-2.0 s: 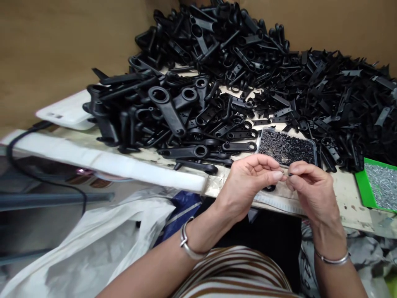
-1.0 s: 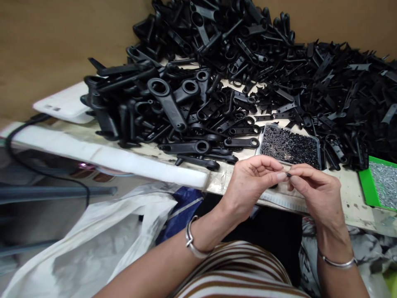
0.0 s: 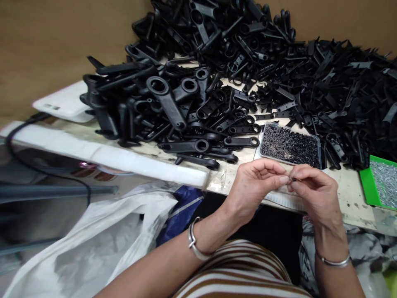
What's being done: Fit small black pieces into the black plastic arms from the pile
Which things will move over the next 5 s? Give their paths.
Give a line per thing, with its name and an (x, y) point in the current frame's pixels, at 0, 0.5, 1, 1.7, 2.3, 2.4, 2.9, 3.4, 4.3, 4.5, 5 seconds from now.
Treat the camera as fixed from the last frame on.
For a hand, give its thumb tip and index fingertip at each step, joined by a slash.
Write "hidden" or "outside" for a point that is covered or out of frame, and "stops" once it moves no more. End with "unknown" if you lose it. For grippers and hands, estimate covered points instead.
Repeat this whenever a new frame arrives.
small black pin piece: (290, 179) (289, 179) (291, 181) (290, 183) (290, 184) (289, 185) (281, 189) (283, 191) hidden hidden (280, 189)
left hand: (300, 179)/(285, 174) (297, 182)/(284, 178) (299, 186)/(286, 180) (296, 189)/(289, 183) (277, 187)/(283, 180) (263, 185)/(273, 179) (259, 188)/(269, 185) (263, 188)/(268, 188) (267, 182)/(274, 188) (267, 181)/(275, 188) (265, 186)/(271, 178)
right hand: (289, 185)/(296, 180) (287, 185)/(292, 182) (293, 185)/(291, 182) (293, 187)/(290, 187) (292, 185)/(291, 189) (291, 187)/(289, 190) (286, 192)/(282, 194) (286, 193)/(283, 196) (282, 191)/(278, 196) (281, 191)/(278, 196) (282, 192)/(280, 194)

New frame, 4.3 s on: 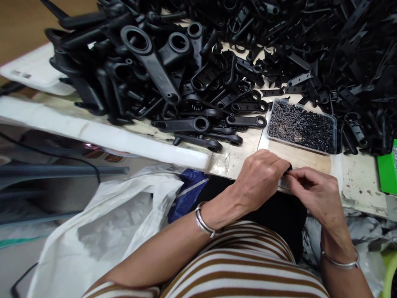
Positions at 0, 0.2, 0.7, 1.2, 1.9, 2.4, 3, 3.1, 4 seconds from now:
black plastic arm with ring end: (286, 168) (285, 168) (276, 168) (277, 170) (275, 170) (274, 168) (277, 171) (281, 171) (357, 167)
left hand: (275, 166)/(282, 173) (275, 165)/(283, 172) (273, 170)/(281, 162) (274, 173)/(279, 168) (273, 173)/(278, 167) (269, 171)/(278, 170) (275, 174)/(282, 167) (279, 176)/(286, 170) (249, 171)/(260, 163)
right hand: (291, 176)/(287, 181) (290, 176)/(286, 181) (291, 177)/(288, 179) (289, 176)/(284, 179) (286, 172)/(284, 179) (291, 177)/(286, 183) (296, 178)/(302, 160) (291, 178)/(301, 156) (361, 163)/(372, 137)

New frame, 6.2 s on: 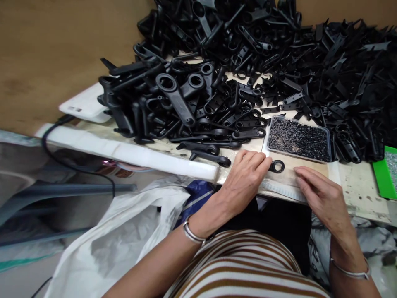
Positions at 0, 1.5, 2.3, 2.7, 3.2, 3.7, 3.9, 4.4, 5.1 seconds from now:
black plastic arm with ring end: (272, 166) (275, 178) stops
left hand: (260, 166)/(270, 165) (271, 181)/(278, 173) (269, 178)/(278, 173) (270, 179)/(276, 172) stops
right hand: (299, 181)/(294, 172) (287, 188)/(281, 182) (289, 186)/(284, 191) (292, 185)/(292, 193) (290, 185)/(294, 194) (290, 185)/(299, 193) (290, 185)/(299, 194) (289, 184)/(284, 186) (284, 184)/(280, 187)

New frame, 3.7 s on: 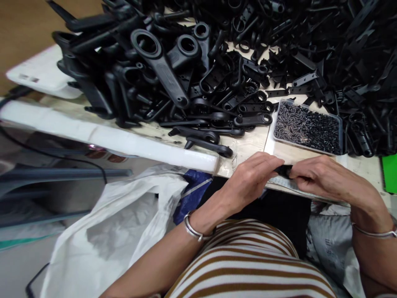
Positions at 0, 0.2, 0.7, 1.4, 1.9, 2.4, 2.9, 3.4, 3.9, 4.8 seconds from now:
left hand: (276, 172)/(284, 166) (277, 172)/(283, 165) (277, 172)/(284, 166) (278, 172)/(284, 166) (278, 172)/(284, 167) (278, 171)/(284, 166) (279, 171)/(285, 166) (285, 172)/(291, 164) (293, 122)/(292, 135) (303, 129)/(309, 130)
right hand: (297, 179)/(306, 187) (297, 178)/(306, 188) (296, 178)/(289, 179) (290, 178)/(285, 180) (292, 177)/(289, 185) (290, 178)/(288, 182) (292, 177)/(286, 177) (331, 161)/(324, 155) (321, 140)/(317, 136) (324, 135)/(319, 134)

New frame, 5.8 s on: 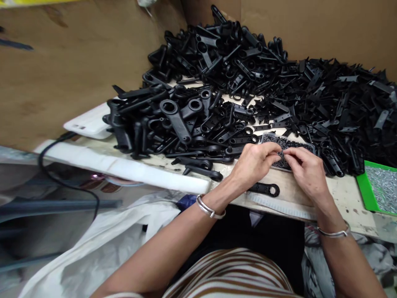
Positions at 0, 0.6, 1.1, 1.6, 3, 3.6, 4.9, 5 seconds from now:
left hand: (278, 156)/(282, 154) (284, 176)/(290, 168) (285, 182)/(292, 175) (284, 184)/(292, 184) (278, 183)/(284, 180) (267, 172)/(273, 176) (283, 191)/(281, 179) (283, 192)/(280, 179)
right hand: (287, 155)/(281, 155) (296, 178)/(295, 172) (295, 189)/(297, 182) (291, 190)/(291, 183) (297, 190)/(298, 185) (297, 159)/(295, 157) (286, 189)/(282, 186) (286, 189)/(282, 186)

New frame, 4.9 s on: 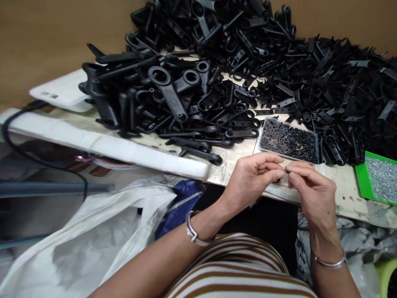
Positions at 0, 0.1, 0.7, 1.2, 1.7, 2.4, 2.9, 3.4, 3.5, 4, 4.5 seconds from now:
small black pin piece: (285, 170) (285, 170) (286, 174) (288, 176) (287, 179) (282, 180) (275, 179) hidden hidden hidden hidden
left hand: (286, 176)/(284, 163) (286, 176)/(284, 164) (285, 178)/(283, 166) (285, 180)/(287, 173) (284, 177)/(288, 178) (259, 179)/(267, 177) (260, 179)/(267, 178) (261, 179)/(266, 179) (261, 179)/(266, 178) (260, 178)/(267, 176) (262, 180)/(268, 178)
right hand: (288, 174)/(284, 171) (289, 174)/(284, 171) (287, 179)/(285, 175) (289, 181)/(287, 177) (289, 181)/(286, 182) (286, 182)/(283, 186) (279, 182)/(276, 185) (275, 181)/(272, 184) (276, 180)/(272, 182) (279, 180)/(275, 190) (278, 180)/(276, 190)

